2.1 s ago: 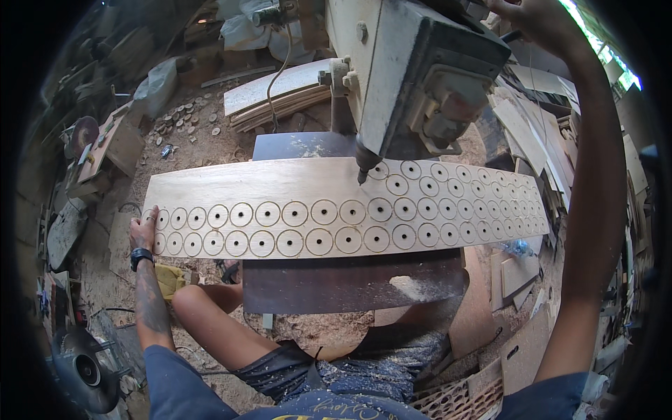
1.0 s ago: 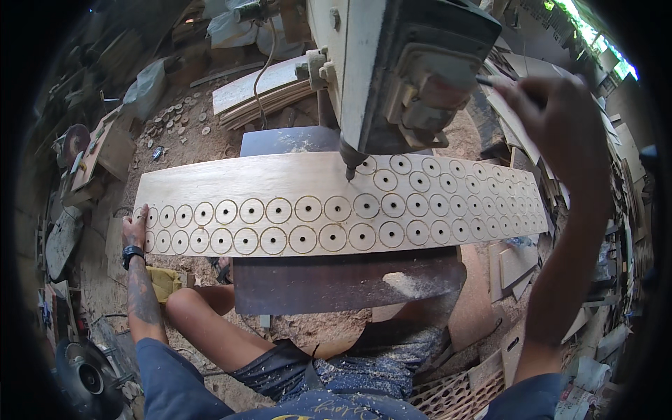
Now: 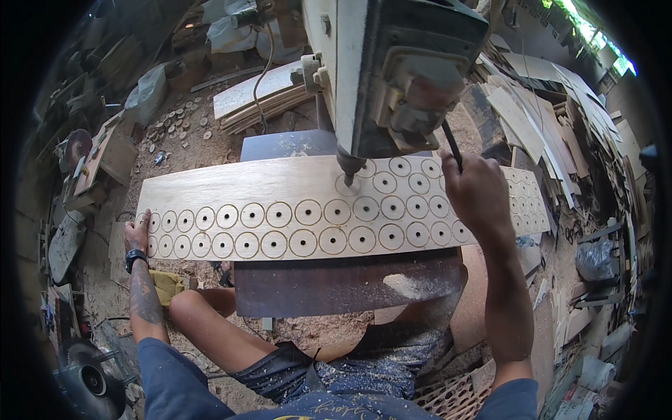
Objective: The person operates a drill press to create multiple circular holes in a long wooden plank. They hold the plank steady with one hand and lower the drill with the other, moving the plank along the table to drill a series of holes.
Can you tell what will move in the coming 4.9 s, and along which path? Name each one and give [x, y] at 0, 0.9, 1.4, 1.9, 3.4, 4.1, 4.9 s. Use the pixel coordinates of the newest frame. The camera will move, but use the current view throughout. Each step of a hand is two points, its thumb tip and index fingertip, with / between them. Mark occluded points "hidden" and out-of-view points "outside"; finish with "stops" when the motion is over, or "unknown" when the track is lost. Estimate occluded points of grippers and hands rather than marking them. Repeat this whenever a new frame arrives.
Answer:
long wooden plank with circular cuts: [344, 207] [346, 208] [347, 204] [333, 213] [360, 222] stops
black drill press feed lever: [453, 145] [437, 161] [501, 134] [484, 1] outside [490, 58] [469, 139]
left hand: [148, 212]/[134, 225] [149, 212]/[135, 225] [150, 208]/[134, 218] [142, 220]/[129, 228] [154, 229]/[139, 238] stops
right hand: [448, 153]/[460, 176] [424, 151]/[427, 170] [479, 133]/[500, 138] outside outside [485, 49]/[513, 69] [470, 146]/[473, 151]

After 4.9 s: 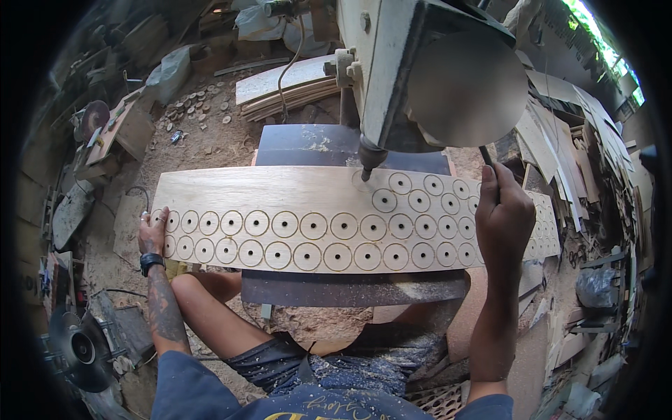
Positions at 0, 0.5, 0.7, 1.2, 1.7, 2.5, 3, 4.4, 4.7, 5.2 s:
long wooden plank with circular cuts: [369, 220] [369, 219] [369, 218] [369, 219] [369, 215] [380, 212] [379, 204] stops
black drill press feed lever: [487, 160] [468, 158] [462, 157] [454, 159] [510, 108] [512, 15] [514, 18] [510, 150] [492, 158] [469, 165]
left hand: [167, 209]/[150, 215] [166, 207]/[150, 214] [167, 207]/[149, 214] [166, 207]/[149, 215] [169, 207]/[152, 216] [173, 208]/[156, 226] [181, 187]/[155, 203] [183, 182]/[166, 201] stops
right hand: [488, 166]/[489, 171] [456, 151]/[460, 176] [450, 151]/[453, 175] [444, 149]/[446, 168] [508, 131]/[520, 140] outside outside [509, 150]/[517, 143] [493, 171]/[500, 161] [460, 161]/[464, 181]

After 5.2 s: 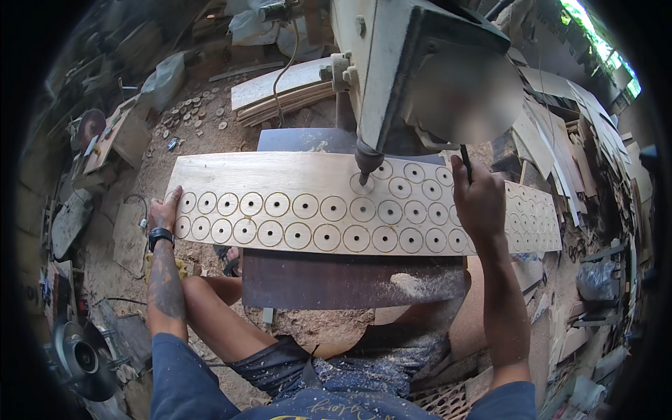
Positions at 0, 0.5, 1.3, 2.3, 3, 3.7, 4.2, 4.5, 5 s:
long wooden plank with circular cuts: [375, 205] [375, 205] [376, 203] [389, 219] stops
black drill press feed lever: [466, 162] [454, 165] [505, 93] [505, 18] [513, 26] [505, 143] [480, 147] [471, 147] [457, 165]
left hand: [181, 188]/[164, 206] [180, 189]/[164, 208] [182, 188]/[164, 203] [188, 227]/[170, 243] [189, 233]/[171, 250] stops
right hand: [457, 159]/[462, 178] [442, 157]/[446, 175] [512, 84]/[529, 95] outside/[506, 0] outside/[515, 12] [509, 145]/[515, 160] [489, 170]/[490, 176] [469, 164]/[479, 183] [443, 160]/[447, 181]

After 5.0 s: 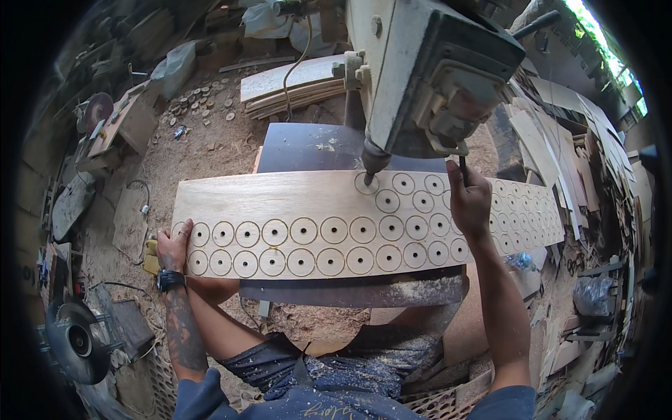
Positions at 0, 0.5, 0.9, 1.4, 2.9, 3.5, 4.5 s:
long wooden plank with circular cuts: [393, 222] [394, 222] [393, 221] [398, 211] [402, 208] stops
black drill press feed lever: [463, 168] [455, 167] [472, 158] [521, 28] [488, 152] [468, 167] [501, 143]
left hand: [190, 222]/[170, 237] [190, 222]/[170, 237] [191, 221]/[171, 235] [201, 189]/[179, 202] [210, 180]/[189, 193] stops
right hand: [450, 162]/[453, 184] [443, 158]/[445, 175] [466, 169]/[478, 179] outside/[524, 12] [497, 178]/[498, 178] [456, 165]/[457, 180] [490, 167]/[501, 178]

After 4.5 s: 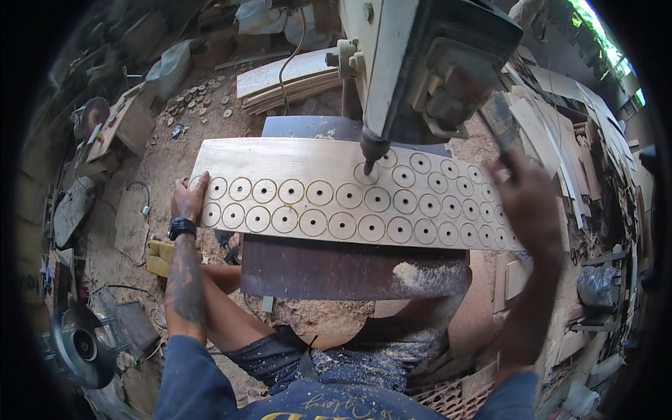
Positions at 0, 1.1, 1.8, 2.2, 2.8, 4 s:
long wooden plank with circular cuts: [403, 197] [413, 212] stops
black drill press feed lever: [500, 128] [514, 13] [525, 36] [523, 39] [501, 119] [467, 153]
left hand: [208, 175]/[188, 188] [216, 208]/[195, 223] stops
right hand: [489, 152]/[502, 164] outside outside/[538, 22] [532, 1]/[553, 39] [529, 136]/[524, 139] [452, 153]/[457, 180]

